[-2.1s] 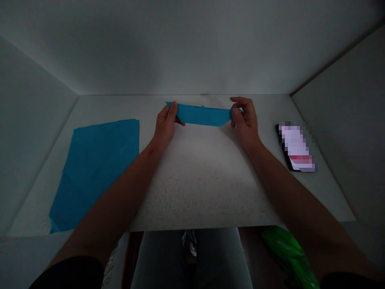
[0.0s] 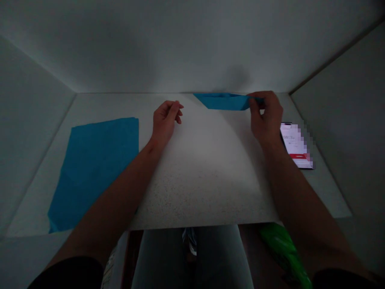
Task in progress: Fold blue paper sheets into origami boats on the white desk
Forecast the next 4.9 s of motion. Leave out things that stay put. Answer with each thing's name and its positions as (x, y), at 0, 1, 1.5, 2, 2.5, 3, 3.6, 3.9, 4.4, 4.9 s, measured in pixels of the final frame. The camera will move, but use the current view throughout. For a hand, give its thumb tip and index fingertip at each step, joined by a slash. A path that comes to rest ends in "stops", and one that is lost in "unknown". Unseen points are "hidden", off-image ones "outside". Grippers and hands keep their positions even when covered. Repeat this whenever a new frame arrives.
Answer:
blue paper boat: (226, 101) (254, 107) stops
blue paper sheet: (96, 166) (96, 166) (96, 166) (102, 174) (92, 159) (191, 149) (198, 106) (203, 122) (204, 116) (203, 133)
left hand: (181, 97)/(180, 110) (183, 99)/(182, 112) (145, 157)/(146, 156) (101, 228)/(110, 213) (42, 188)/(45, 174) (213, 173)/(211, 171) (180, 43)/(168, 35) (184, 113)/(180, 109) (182, 124)/(180, 113) (170, 110)/(177, 118)
right hand: (251, 99)/(247, 98) (235, 110)/(235, 110) (222, 117)/(221, 119) (224, 115)/(221, 116) (223, 115)/(220, 115) (226, 115)/(219, 115) (225, 118)/(214, 114) (230, 111)/(221, 106) (226, 116)/(221, 103) (230, 109)/(221, 115)

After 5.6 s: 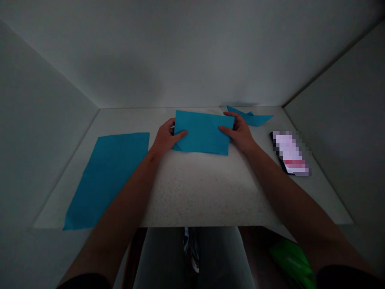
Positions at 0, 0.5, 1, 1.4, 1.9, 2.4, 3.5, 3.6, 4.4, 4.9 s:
blue paper sheet: (203, 132) (202, 136) (200, 138) (201, 144) (199, 135) (202, 132) (200, 138) (199, 138) (201, 143) (201, 145)
left hand: (189, 132)/(184, 120) (186, 132)/(181, 121) (187, 130)/(182, 130) (189, 134)/(190, 134) (182, 124)/(179, 121) (190, 131)/(183, 118) (191, 143)/(190, 131) (193, 142)/(191, 134) (202, 160)/(200, 129) (197, 149)/(193, 130)
right hand: (219, 127)/(223, 114) (215, 130)/(219, 120) (215, 130)/(219, 128) (213, 133)/(215, 134) (219, 126)/(221, 123) (222, 123)/(218, 113) (212, 142)/(209, 129) (210, 142)/(208, 128) (207, 146)/(214, 132) (208, 151)/(208, 131)

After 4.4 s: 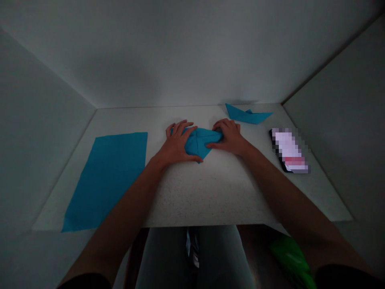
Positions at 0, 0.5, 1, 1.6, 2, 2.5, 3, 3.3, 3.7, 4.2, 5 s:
blue paper sheet: (200, 142) (200, 144) (199, 145) (200, 145) (198, 139) (196, 130) (201, 124) (200, 124) (196, 120) (201, 115) (199, 114)
left hand: (201, 159)/(198, 127) (196, 148)/(191, 129) (196, 148)/(190, 131) (197, 160)/(197, 146) (196, 162)/(199, 140) (190, 132)/(189, 131) (183, 124)/(175, 122) (181, 123)/(175, 120) (178, 120)/(174, 119) (180, 128)/(182, 117) (178, 119)/(176, 117)
right hand: (206, 145)/(212, 130) (206, 149)/(207, 129) (206, 150)/(208, 127) (210, 163)/(204, 144) (206, 151)/(203, 148) (211, 134)/(210, 131) (216, 125)/(220, 115) (218, 125)/(222, 115) (220, 121)/(222, 114) (223, 118)/(224, 112) (217, 129)/(218, 115)

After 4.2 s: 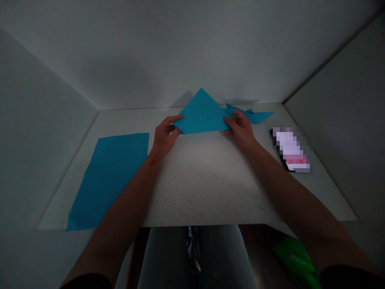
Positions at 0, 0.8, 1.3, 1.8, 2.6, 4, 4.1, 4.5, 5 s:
blue paper sheet: (202, 115) (200, 115) (199, 114) (200, 112) (200, 112) (200, 119) (200, 119) stops
left hand: (181, 128)/(182, 118) (179, 119)/(177, 117) (180, 120)/(176, 124) (178, 119)/(168, 119) (183, 124)/(179, 118) (183, 128)/(180, 119) (183, 129)/(180, 120) (184, 129)/(181, 121) (180, 130)/(176, 127)
right hand: (223, 117)/(224, 112) (218, 129)/(218, 115) (228, 115)/(225, 118) (226, 117)/(228, 113) (221, 121)/(222, 113) (219, 123)/(219, 117) (220, 122)/(219, 118) (221, 120)/(219, 118) (217, 126)/(216, 121)

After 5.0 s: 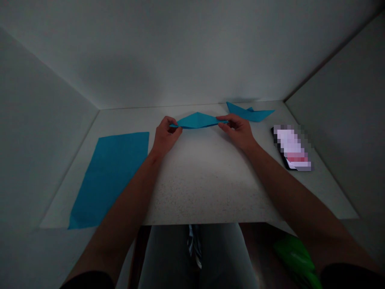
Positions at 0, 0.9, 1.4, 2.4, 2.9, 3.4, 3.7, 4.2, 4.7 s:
blue paper sheet: (198, 120) (200, 127) (196, 130) (196, 126) (200, 125) (200, 128) (200, 128) (203, 136) (206, 137)
left hand: (180, 129)/(176, 126) (196, 140)/(189, 116) (193, 134)/(187, 115) (186, 128)/(183, 125) (190, 135)/(188, 125) (188, 127)/(186, 125) (193, 136)/(191, 124) (198, 145)/(197, 141) (202, 140)/(200, 138)
right hand: (217, 125)/(216, 120) (212, 133)/(206, 120) (207, 140)/(200, 138) (209, 135)/(206, 126) (212, 130)/(214, 128) (213, 128)/(211, 124) (211, 133)/(209, 123) stops

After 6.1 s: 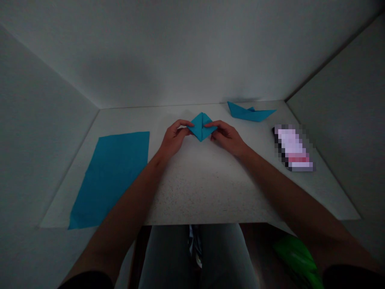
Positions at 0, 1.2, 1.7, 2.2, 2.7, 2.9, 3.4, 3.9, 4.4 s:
left hand: (189, 128)/(192, 126) (193, 125)/(190, 130) (184, 120)/(184, 121) (197, 130)/(194, 132) (188, 121)/(184, 130) (188, 122)/(183, 132) (184, 119)/(180, 130) (181, 118)/(180, 131) (179, 116)/(179, 131)
right hand: (210, 132)/(204, 127) (215, 124)/(218, 130) (220, 119)/(224, 125) (208, 133)/(214, 140) (210, 129)/(213, 135) (210, 129)/(214, 132) (221, 119)/(221, 127) (227, 113)/(224, 130) (220, 119)/(221, 124)

